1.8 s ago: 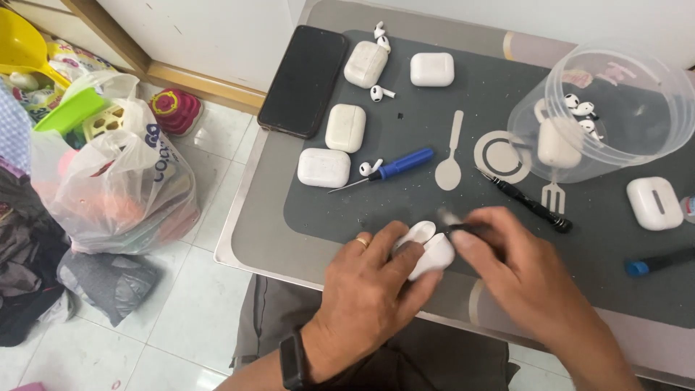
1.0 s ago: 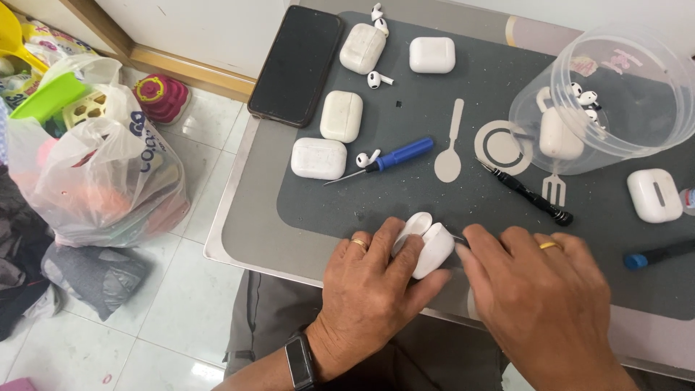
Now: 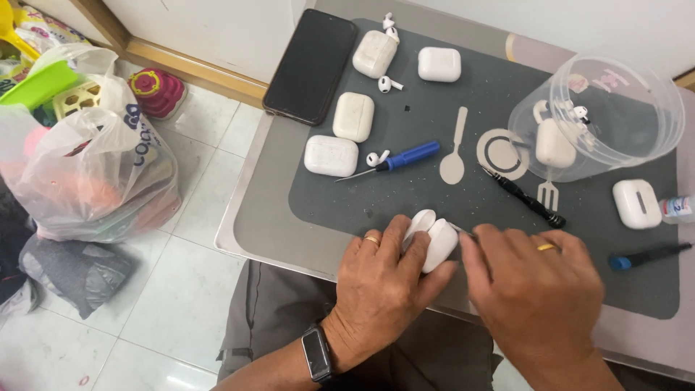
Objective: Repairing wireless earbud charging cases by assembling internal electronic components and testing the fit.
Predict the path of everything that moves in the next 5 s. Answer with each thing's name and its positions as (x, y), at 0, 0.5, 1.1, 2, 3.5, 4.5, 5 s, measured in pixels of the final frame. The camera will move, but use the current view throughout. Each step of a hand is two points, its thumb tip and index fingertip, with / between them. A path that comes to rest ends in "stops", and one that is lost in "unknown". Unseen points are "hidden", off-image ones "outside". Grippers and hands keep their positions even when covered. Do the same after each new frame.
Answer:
black pry tool with metal blade: (465, 232) (442, 237) (462, 234) (471, 230) hidden (443, 232) (465, 239)
left hand: (452, 255)/(421, 234) (450, 246)/(422, 235) (450, 249)/(424, 231) (445, 248)/(428, 224) (458, 249)/(426, 228) (443, 241)/(422, 228) (453, 258)/(435, 233)
right hand: (466, 231)/(484, 248) (446, 228)/(481, 262) (458, 217)/(488, 250) (458, 209)/(486, 253) (473, 251)/(456, 226) (453, 253)/(447, 226) (468, 248)/(463, 217)

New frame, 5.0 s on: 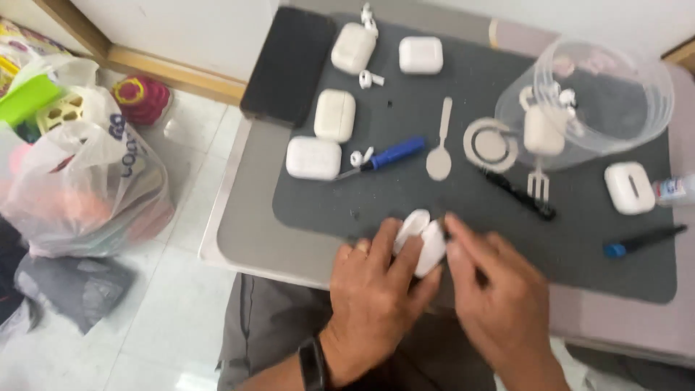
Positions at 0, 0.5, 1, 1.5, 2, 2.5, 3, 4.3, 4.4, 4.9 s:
black pry tool with metal blade: (452, 239) (448, 261) (506, 223) (448, 268) (456, 235) (452, 271) (467, 239) (467, 251) (469, 248) (473, 264)
left hand: (439, 260)/(419, 236) (433, 256)/(414, 241) (433, 266)/(417, 244) (436, 259)/(416, 243) (434, 266)/(416, 250) (432, 261)/(414, 245) (434, 263)/(416, 251) stops
right hand: (455, 248)/(449, 216) (451, 270)/(452, 246) (504, 223)/(505, 203) (447, 275)/(450, 252) (460, 252)/(467, 226) (450, 279)/(453, 253) (465, 241)/(468, 221) (464, 256)/(467, 231) (468, 253)/(469, 229) (465, 262)/(468, 239)

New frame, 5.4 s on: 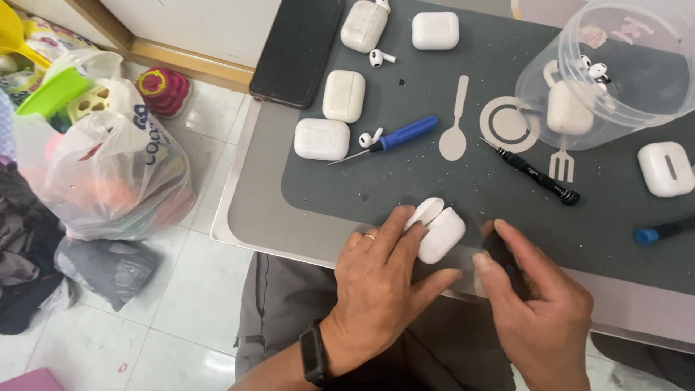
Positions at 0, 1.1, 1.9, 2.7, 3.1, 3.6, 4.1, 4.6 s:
black pry tool with metal blade: (501, 255) (462, 250) (466, 239) (457, 234) (458, 233) (468, 238) (471, 238) (466, 259)
left hand: (457, 266)/(419, 229) (449, 253)/(420, 236) (448, 246)/(421, 231) (446, 245)/(421, 234) (443, 242)/(421, 234) (448, 248)/(421, 228) (447, 256)/(427, 227) (447, 257)/(428, 229)
right hand: (484, 260)/(504, 226) (466, 260)/(466, 234) (472, 247)/(468, 229) (465, 251)/(464, 226) (467, 250)/(462, 223) (484, 260)/(475, 232) (492, 263)/(477, 239) (476, 270)/(470, 251)

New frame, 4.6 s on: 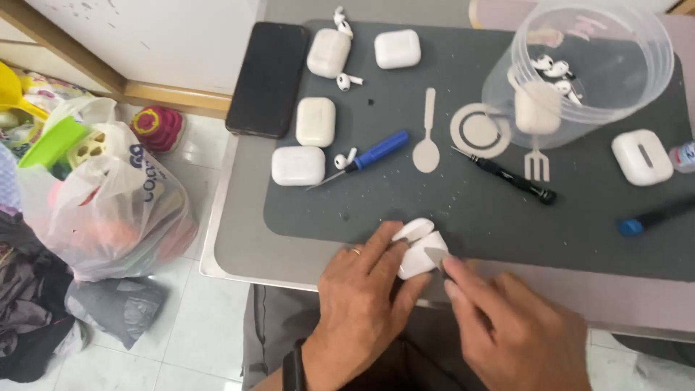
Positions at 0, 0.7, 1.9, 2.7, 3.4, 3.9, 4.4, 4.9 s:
black pry tool with metal blade: (446, 270) (447, 244) (461, 238) (434, 272) (463, 287) (456, 292) (452, 298) (475, 253)
left hand: (427, 270)/(405, 244) (425, 268)/(403, 243) (423, 269)/(403, 244) (422, 270)/(407, 242) (425, 262)/(414, 266) (424, 262)/(417, 266) (414, 264)/(406, 247) (419, 258)/(389, 232)
right hand: (458, 280)/(450, 262) (460, 263)/(450, 243) (471, 250)/(461, 234) (443, 285)/(432, 262) (464, 288)/(460, 274) (453, 288)/(454, 274) (448, 296)/(449, 282) (479, 250)/(486, 247)

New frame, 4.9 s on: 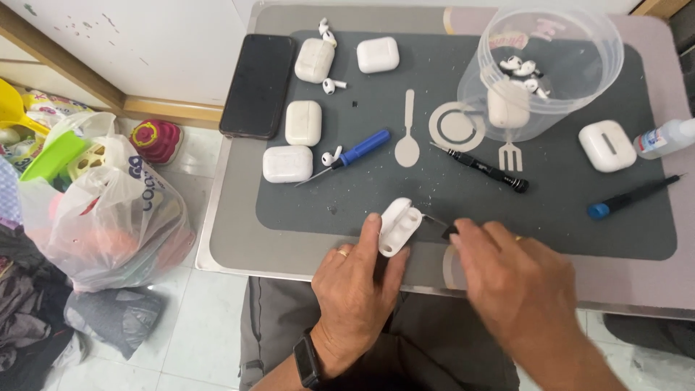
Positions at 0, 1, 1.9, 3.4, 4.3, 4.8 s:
white earbud charging case: (399, 227) (394, 233) (392, 226) outside outside outside
black pry tool with metal blade: (447, 230) (428, 242) (478, 196) (487, 220) stops
left hand: (402, 244)/(372, 219) (400, 245)/(364, 204) (389, 258)/(375, 214) outside outside outside
right hand: (457, 233)/(463, 229) (425, 252)/(441, 237) (495, 205)/(488, 186) outside outside (430, 386)/(424, 349)

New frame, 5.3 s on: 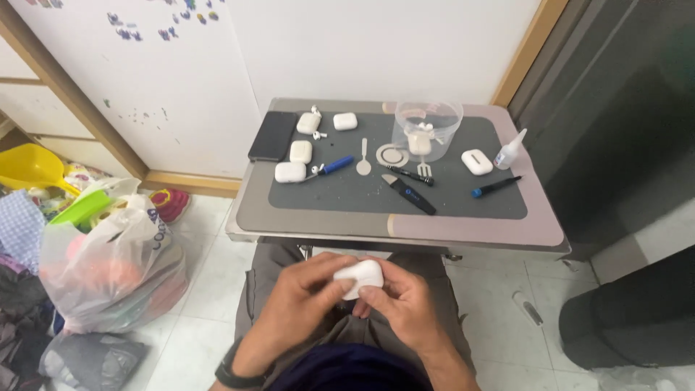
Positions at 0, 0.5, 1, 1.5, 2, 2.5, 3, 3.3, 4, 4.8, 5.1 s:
white earbud charging case: (359, 279) (362, 272) (355, 271) (364, 281) (362, 277) (350, 288) (357, 273) (365, 249) (349, 182) (340, 194) (340, 194)
off-white earbud charging case: (419, 142) (419, 142) (419, 142) (419, 142) (419, 142) (419, 142) (419, 142) (419, 142) (419, 138) (358, 177) (360, 184)
left hand: (350, 281)/(358, 262) (354, 271)/(352, 248) (340, 243)/(350, 253) (347, 262)/(354, 265) (342, 260)/(351, 262) (333, 255)/(333, 288) (362, 273)/(363, 263) (364, 242)/(368, 240) (346, 186)/(343, 178) (347, 161)/(349, 158) (348, 153)/(354, 156)
right hand: (360, 289)/(355, 265) (363, 288)/(361, 271) (359, 289)/(356, 275) (357, 304)/(361, 276) (356, 301)/(359, 285) (351, 308)/(357, 282) (358, 286)/(355, 281) (366, 263)/(365, 258) (420, 144)/(412, 132) (353, 199)/(357, 191) (358, 207)/(360, 203)

